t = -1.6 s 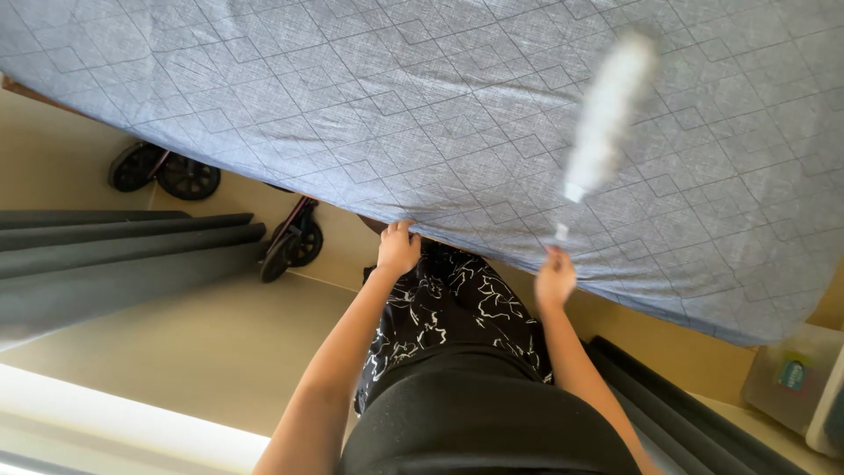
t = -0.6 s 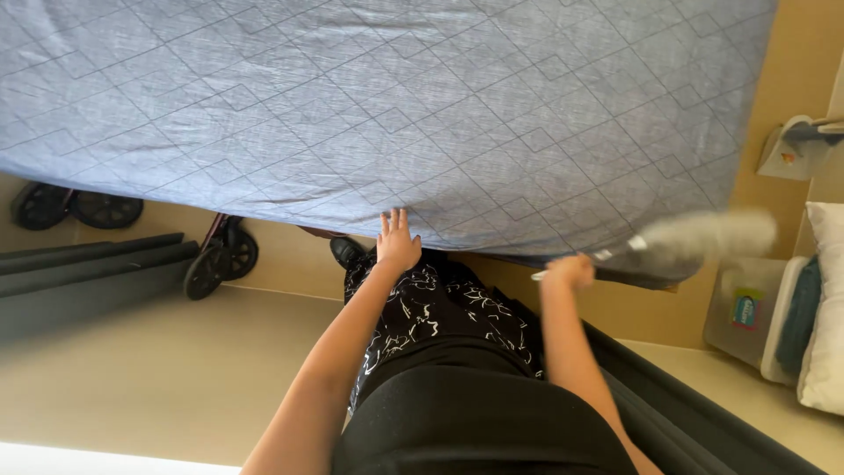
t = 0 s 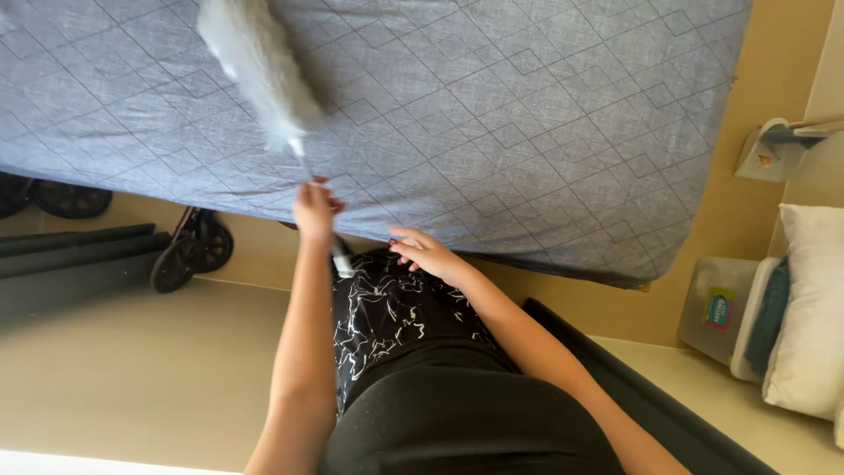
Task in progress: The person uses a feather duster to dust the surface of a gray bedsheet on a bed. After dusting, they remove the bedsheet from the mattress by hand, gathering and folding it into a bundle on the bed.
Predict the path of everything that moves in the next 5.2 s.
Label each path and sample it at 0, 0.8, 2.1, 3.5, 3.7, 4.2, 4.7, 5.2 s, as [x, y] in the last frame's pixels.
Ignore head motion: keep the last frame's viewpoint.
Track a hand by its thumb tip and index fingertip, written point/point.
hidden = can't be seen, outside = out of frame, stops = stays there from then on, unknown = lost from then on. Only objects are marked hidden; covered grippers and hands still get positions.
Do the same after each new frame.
white feather duster: [283, 112] [556, 237] [480, 96] [609, 193] [362, 81] [577, 160] [595, 218] [445, 137]
left hand: [319, 185]/[328, 183] [479, 222]/[483, 218] [421, 160]/[429, 160] [395, 229]/[412, 188] [384, 233]/[404, 191] [358, 241]/[390, 201] [372, 231]/[391, 201] [469, 231]/[468, 228]
right hand: [397, 246]/[392, 233] [438, 255]/[435, 255] [447, 217]/[440, 216] [502, 252]/[480, 263] [394, 214]/[394, 222] [520, 255]/[505, 264] [491, 249]/[477, 259] [451, 267]/[452, 270]

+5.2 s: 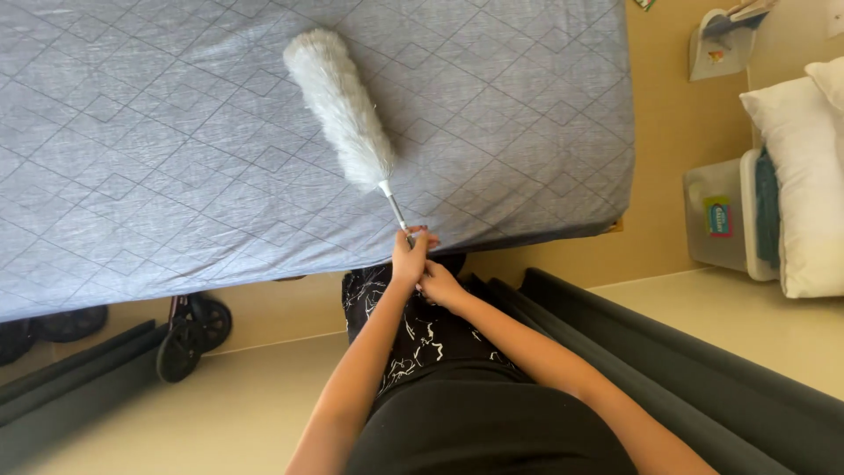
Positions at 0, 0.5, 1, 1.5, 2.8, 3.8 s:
white feather duster: [364, 153] [383, 149] [396, 144] [465, 187] [514, 181] [616, 176]
left hand: [420, 233]/[420, 229] [449, 226]/[448, 222] [474, 215]/[468, 221] [574, 221]/[541, 219] [612, 211]/[549, 201] [702, 179]/[629, 189]
right hand: [414, 273]/[416, 276] [447, 251]/[450, 259] [476, 236]/[475, 238] [571, 244]/[568, 241] [610, 225]/[611, 228] [724, 180]/[719, 187]

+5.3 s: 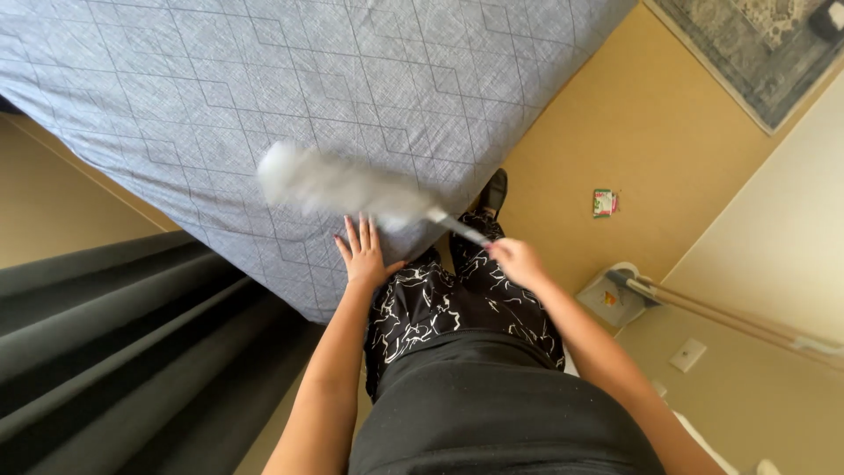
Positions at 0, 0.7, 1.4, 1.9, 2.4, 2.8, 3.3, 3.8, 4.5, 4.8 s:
white feather duster: [389, 199] [389, 207] outside [361, 184] outside [416, 177] outside [455, 74] outside [414, 34]
left hand: [407, 271]/[371, 222] [437, 209]/[386, 208] [460, 202]/[390, 204] [467, 205]/[393, 206] [453, 189]/[388, 212] [426, 177]/[391, 211] [481, 112]/[442, 128] [500, 90]/[453, 119] [505, 71]/[449, 112] [491, 82]/[446, 117]
right hand: [495, 250]/[493, 255] [502, 191]/[509, 198] [574, 109]/[566, 126] [461, 155]/[468, 158] [558, 55]/[542, 65] [523, 138]/[524, 147] [744, 24]/[722, 27] [566, 57]/[562, 63] outside [524, 7]/[507, 6]

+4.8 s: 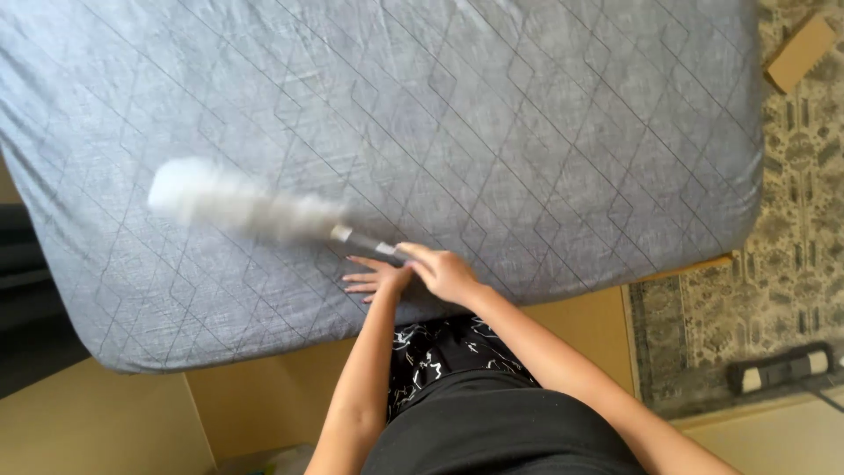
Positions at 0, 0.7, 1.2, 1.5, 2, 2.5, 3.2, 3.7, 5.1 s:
white feather duster: [301, 219] [703, 53] [284, 273] [171, 291] [395, 263] [167, 320] [612, 350] [426, 236] outside
left hand: [410, 254]/[347, 258] [426, 260]/[345, 256] [343, 274]/[350, 266] [239, 321]/[245, 311] [357, 326]/[362, 311] [228, 346]/[231, 343] [542, 350]/[554, 340] [467, 286]/[464, 276] [538, 252]/[507, 234]
right hand: [413, 260]/[404, 247] [607, 125]/[605, 116] [393, 309]/[382, 295] [371, 339]/[366, 332] [454, 297]/[450, 292] [464, 320]/[461, 319] [549, 353]/[546, 352] [590, 344]/[586, 342] [760, 275]/[748, 271]

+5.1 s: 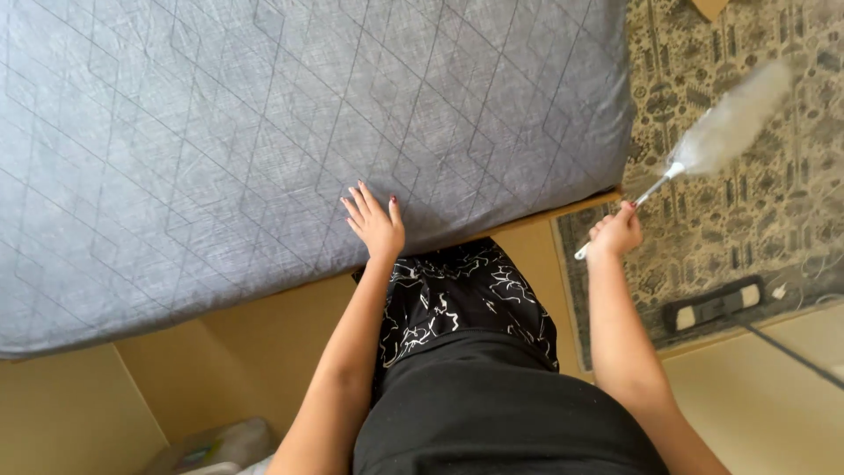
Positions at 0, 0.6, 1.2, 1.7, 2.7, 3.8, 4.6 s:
white feather duster: [699, 149] [561, 136] [423, 224] [667, 38] [582, 168] outside outside
left hand: [397, 201]/[361, 185] [460, 214]/[409, 187] [453, 218]/[419, 187] [446, 243]/[419, 197] [542, 184]/[504, 178] [567, 108]/[523, 166] outside
right hand: [618, 205]/[608, 202] [614, 218]/[608, 220] [526, 219]/[527, 213] [640, 154]/[634, 153] [702, 159]/[688, 157] outside outside

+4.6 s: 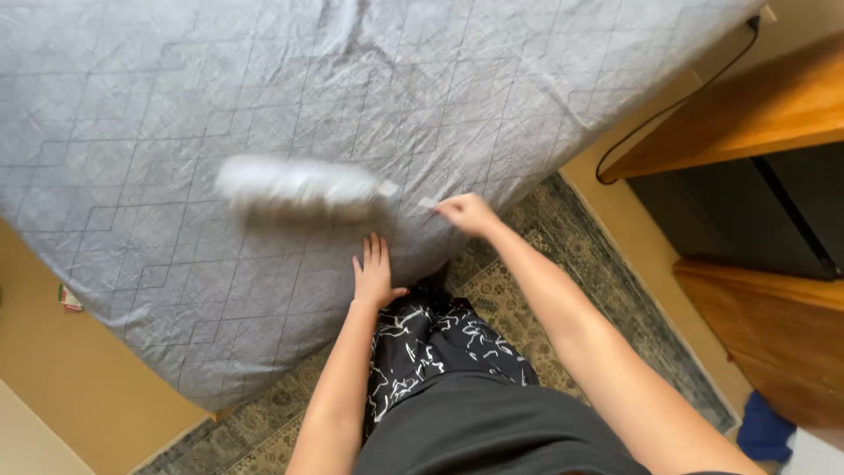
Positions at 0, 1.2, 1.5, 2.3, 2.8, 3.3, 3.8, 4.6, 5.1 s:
white feather duster: [350, 194] outside outside outside outside outside outside hidden hidden
gray patterned bedsheet: [310, 125] [310, 125] [310, 125] [310, 125] [310, 125] [357, 157] [344, 151] [380, 151] [346, 201]
left hand: [408, 290]/[379, 234] [756, 232]/[749, 239] [816, 216]/[804, 222] [505, 188]/[507, 197] [397, 250]/[410, 262] [396, 263]/[412, 271] [359, 253]/[382, 269] [373, 220]/[393, 229] [263, 326]/[288, 339]
right hand: [444, 206]/[441, 206] [818, 191]/[818, 180] outside [700, 152]/[715, 135] [513, 189]/[507, 202] [489, 182]/[491, 200] [497, 127]/[506, 149] [394, 199]/[397, 222] [400, 214]/[401, 230]

